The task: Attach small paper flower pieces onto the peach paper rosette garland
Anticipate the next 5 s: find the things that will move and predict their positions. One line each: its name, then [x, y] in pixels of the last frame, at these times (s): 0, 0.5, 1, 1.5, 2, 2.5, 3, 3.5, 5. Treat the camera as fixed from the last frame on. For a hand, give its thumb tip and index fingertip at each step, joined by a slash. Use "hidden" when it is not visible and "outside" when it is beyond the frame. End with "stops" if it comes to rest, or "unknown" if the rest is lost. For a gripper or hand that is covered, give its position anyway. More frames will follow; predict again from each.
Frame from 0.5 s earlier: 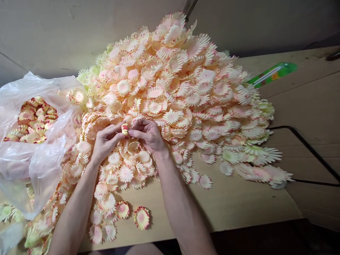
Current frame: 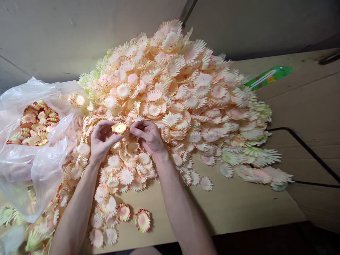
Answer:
red-tipped yellow paper flower stack: [119, 128] [123, 129] [124, 131] [122, 129] [152, 244] [152, 244] [148, 243] [122, 137] [117, 131]
left hand: [122, 137]/[114, 125] [122, 134]/[121, 134] [127, 140]/[122, 127] [120, 133]/[119, 126] [116, 128]/[118, 127] [107, 125]/[107, 144] [111, 130]/[110, 143] [119, 138]/[119, 128] [119, 135]/[115, 122]
right hand: [131, 131]/[134, 129] [129, 134]/[130, 128] [127, 136]/[126, 132] [133, 127]/[129, 130] [130, 129]/[127, 131] [150, 158]/[142, 160] [154, 234]/[164, 241] [125, 139]/[129, 134] [121, 143]/[121, 132]

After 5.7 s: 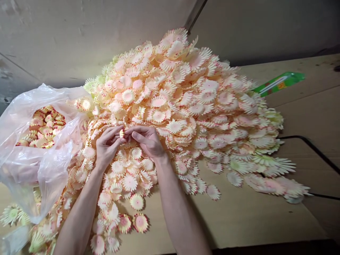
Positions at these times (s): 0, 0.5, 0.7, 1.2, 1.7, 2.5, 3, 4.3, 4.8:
red-tipped yellow paper flower stack: [122, 133] [119, 135] [121, 133] [124, 133] [124, 134] [125, 134] [127, 136] stops
left hand: [126, 140]/[123, 128] [123, 138]/[118, 130] [127, 141]/[121, 128] [128, 144]/[123, 127] [126, 140]/[122, 127] [127, 140]/[124, 130] [129, 146]/[126, 129] stops
right hand: [131, 135]/[127, 134] [131, 136]/[129, 133] [126, 141]/[127, 134] [130, 135]/[131, 131] [128, 139]/[128, 134] [129, 138]/[129, 133] [132, 135]/[133, 132] [130, 138]/[131, 133] [130, 138]/[132, 135]

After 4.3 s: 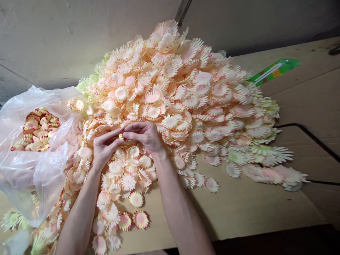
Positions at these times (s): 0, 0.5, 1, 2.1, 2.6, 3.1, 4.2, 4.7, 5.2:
left hand: [125, 142]/[121, 129] [126, 142]/[122, 129] [123, 140]/[119, 128] [124, 140]/[121, 128] [125, 142]/[122, 129] [120, 138]/[118, 128] [113, 134]/[115, 134] [120, 137]/[118, 133] [113, 132]/[106, 135]
right hand: [125, 136]/[125, 131] [125, 136]/[127, 133] [127, 132]/[131, 129] [126, 133]/[128, 131] [125, 135]/[127, 131] [125, 129]/[130, 129] [125, 133]/[131, 129] [120, 136]/[125, 127] [120, 136]/[123, 130]

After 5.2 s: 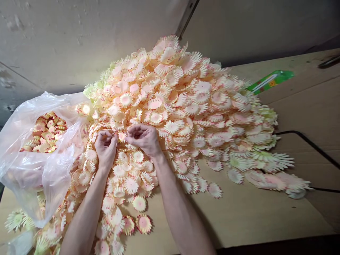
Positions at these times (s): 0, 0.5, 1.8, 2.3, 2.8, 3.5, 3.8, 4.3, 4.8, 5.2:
red-tipped yellow paper flower stack: [121, 136] [120, 136] [120, 134] [129, 139] [126, 137] [128, 137] [128, 137] [127, 137] stops
left hand: [119, 136]/[111, 138] [119, 138]/[114, 139] [119, 135]/[111, 129] [129, 145]/[127, 133] [127, 142]/[126, 130] [129, 142]/[128, 132] [129, 142]/[128, 132] [127, 141]/[127, 131] [122, 138]/[122, 133] [123, 137]/[119, 136]
right hand: [125, 140]/[128, 134] [123, 138]/[128, 136] [126, 139]/[138, 144] [126, 135]/[133, 133] [132, 135]/[129, 137] [131, 138]/[128, 139] [131, 137]/[129, 139] [130, 138]/[130, 140] [130, 137]/[130, 138] [128, 138]/[128, 140]

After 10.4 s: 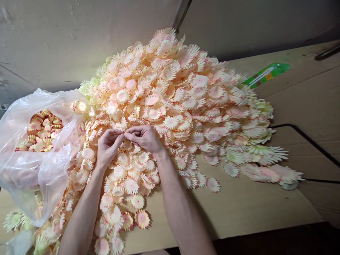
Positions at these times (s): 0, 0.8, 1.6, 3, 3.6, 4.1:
left hand: [123, 136]/[121, 134] [121, 136]/[114, 134] [115, 135]/[116, 133] [116, 136]/[118, 133] [125, 141]/[122, 128] [126, 142]/[125, 130]

